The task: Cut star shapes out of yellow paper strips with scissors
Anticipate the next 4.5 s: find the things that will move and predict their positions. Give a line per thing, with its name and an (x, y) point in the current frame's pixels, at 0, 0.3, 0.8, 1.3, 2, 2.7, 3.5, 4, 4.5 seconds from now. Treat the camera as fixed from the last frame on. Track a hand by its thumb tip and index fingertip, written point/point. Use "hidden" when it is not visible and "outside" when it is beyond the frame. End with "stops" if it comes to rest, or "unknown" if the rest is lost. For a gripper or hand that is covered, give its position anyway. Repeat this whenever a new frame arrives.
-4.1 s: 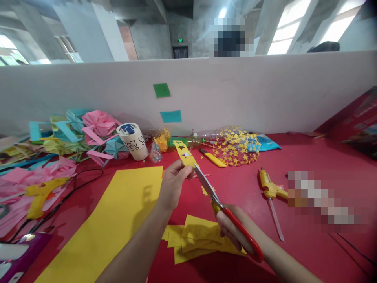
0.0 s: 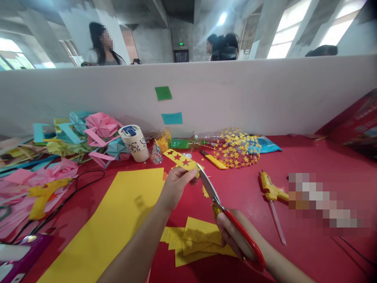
yellow paper strip with star cutouts: (180, 160) (186, 159) (193, 157) (197, 156) (192, 160) (199, 156) (202, 161) stops
left hand: (195, 170)/(197, 180) (193, 170)/(193, 179) (187, 166)/(187, 172) (187, 167)/(186, 174) (188, 171)/(183, 181) (190, 167)/(188, 177) (189, 169)/(187, 179) stops

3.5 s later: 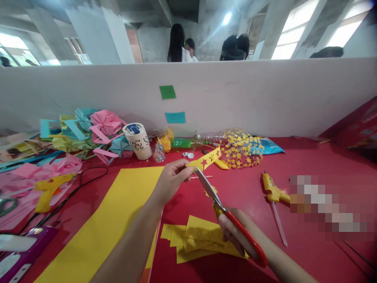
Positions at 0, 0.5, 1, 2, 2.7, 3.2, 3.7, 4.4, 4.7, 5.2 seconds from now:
yellow paper strip with star cutouts: (206, 160) (205, 160) (205, 161) (201, 157) (199, 157) (200, 156) (212, 165) (214, 178) (215, 179) (213, 183)
left hand: (193, 168)/(191, 178) (193, 168)/(189, 178) (192, 168)/(189, 178) (194, 170)/(192, 181) (198, 172)/(197, 182) (197, 171)/(198, 181) (192, 166)/(192, 175) (194, 167)/(194, 177) stops

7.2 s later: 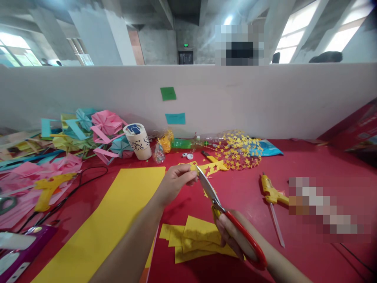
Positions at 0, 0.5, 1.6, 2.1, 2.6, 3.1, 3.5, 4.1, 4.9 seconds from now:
yellow paper strip with star cutouts: (210, 168) (210, 169) (198, 175) (198, 179) (197, 181) (196, 177) (197, 187) (200, 186) (201, 188)
left hand: (196, 172)/(196, 183) (195, 173)/(195, 183) (192, 169)/(191, 177) stops
right hand: (214, 214)/(222, 237) (214, 214)/(222, 236) (210, 217)/(216, 229) (209, 220)/(217, 232) (208, 225)/(218, 230) (207, 226)/(217, 230) (211, 220)/(217, 232) (212, 216)/(216, 232) (212, 216)/(216, 233)

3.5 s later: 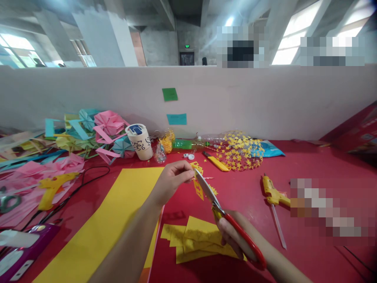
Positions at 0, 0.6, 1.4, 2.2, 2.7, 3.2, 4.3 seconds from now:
red-handled scissors: (224, 215) (224, 214) (224, 215) (240, 196) (247, 191) (242, 192) (236, 194)
yellow paper strip with star cutouts: (199, 187) (202, 187) (202, 189) (224, 202) (231, 193) (200, 171) (192, 176)
left hand: (194, 172)/(191, 178) (195, 173)/(191, 180) (195, 173)/(191, 179) (211, 183)/(211, 189) (212, 190)/(210, 194) (196, 172)/(195, 175) (187, 167)/(188, 167)
right hand: (213, 220)/(218, 232) (214, 216)/(218, 232) (213, 216)/(218, 234) (223, 199)/(231, 208) (229, 191)/(239, 206) (228, 190)/(236, 208) (224, 193)/(230, 208)

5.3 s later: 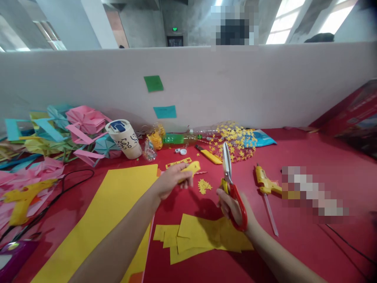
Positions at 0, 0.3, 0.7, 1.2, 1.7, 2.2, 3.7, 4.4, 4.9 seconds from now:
red-handled scissors: (230, 187) (236, 187) (235, 186) (223, 209) (224, 211) (224, 210) (226, 212) stops
yellow paper strip with star cutouts: (192, 168) (220, 189) (196, 164) (194, 161) (196, 165) (197, 164) (192, 170) stops
left hand: (192, 171)/(192, 176) (217, 193)/(215, 199) (194, 171)/(192, 175) (193, 170)/(192, 173) (197, 172)/(196, 176) (197, 172)/(196, 177) (193, 172)/(189, 180) (195, 173)/(195, 181) (193, 172)/(191, 180)
right hand: (216, 188)/(222, 202) (219, 189)/(224, 204) (222, 196)/(226, 200) (215, 220)/(220, 224) (216, 219)/(222, 227) (216, 211)/(223, 228) (214, 215)/(224, 228) (218, 212)/(226, 229) (215, 215)/(227, 226)

